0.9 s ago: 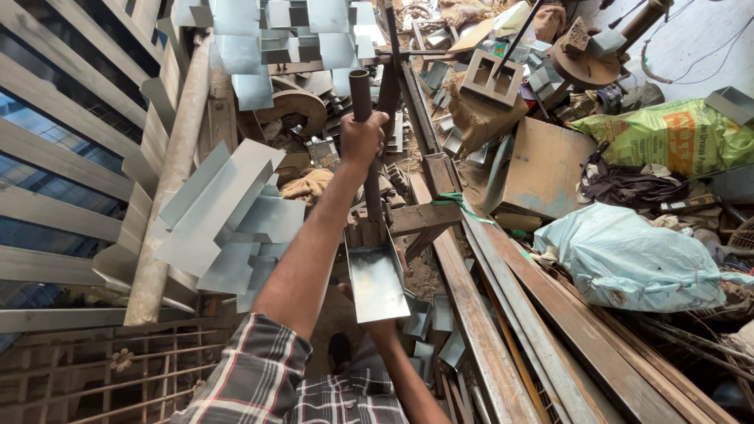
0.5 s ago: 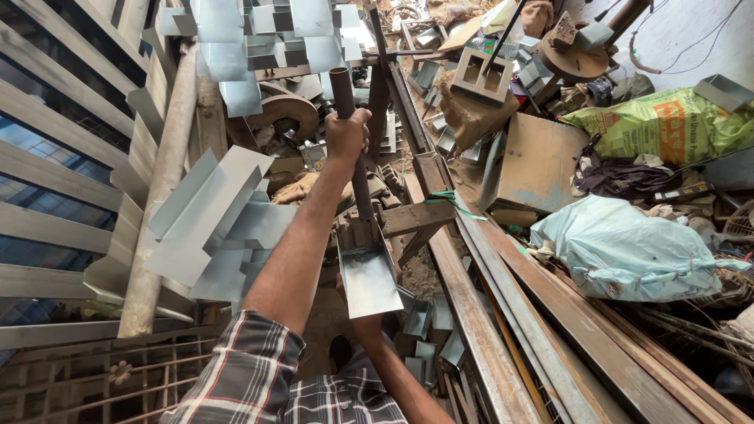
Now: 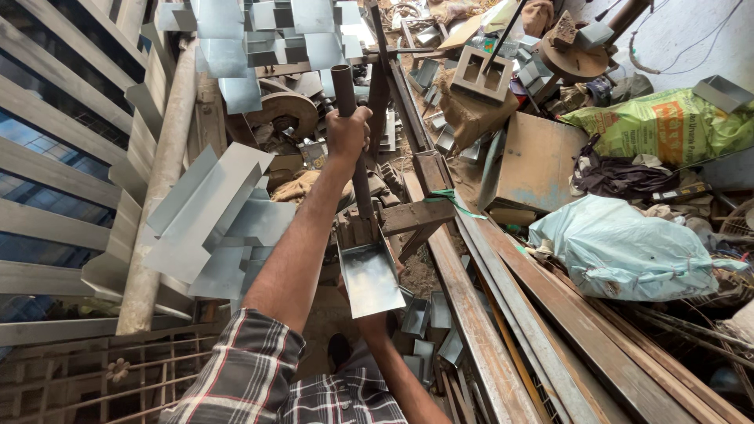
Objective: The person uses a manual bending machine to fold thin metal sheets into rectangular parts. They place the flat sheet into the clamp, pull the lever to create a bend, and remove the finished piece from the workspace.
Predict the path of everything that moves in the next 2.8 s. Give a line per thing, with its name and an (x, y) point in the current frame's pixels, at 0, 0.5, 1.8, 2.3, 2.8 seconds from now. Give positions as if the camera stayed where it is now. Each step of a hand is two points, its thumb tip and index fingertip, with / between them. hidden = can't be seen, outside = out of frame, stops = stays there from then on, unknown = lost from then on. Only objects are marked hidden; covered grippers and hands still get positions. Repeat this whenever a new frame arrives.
folded metal sheet: (371, 277) (372, 282) (398, 303) (376, 299) (364, 292)
right hand: (357, 284)/(348, 279) (338, 286)/(375, 269) (413, 290)/(417, 277) (397, 292)/(394, 279) (387, 288)/(383, 266)

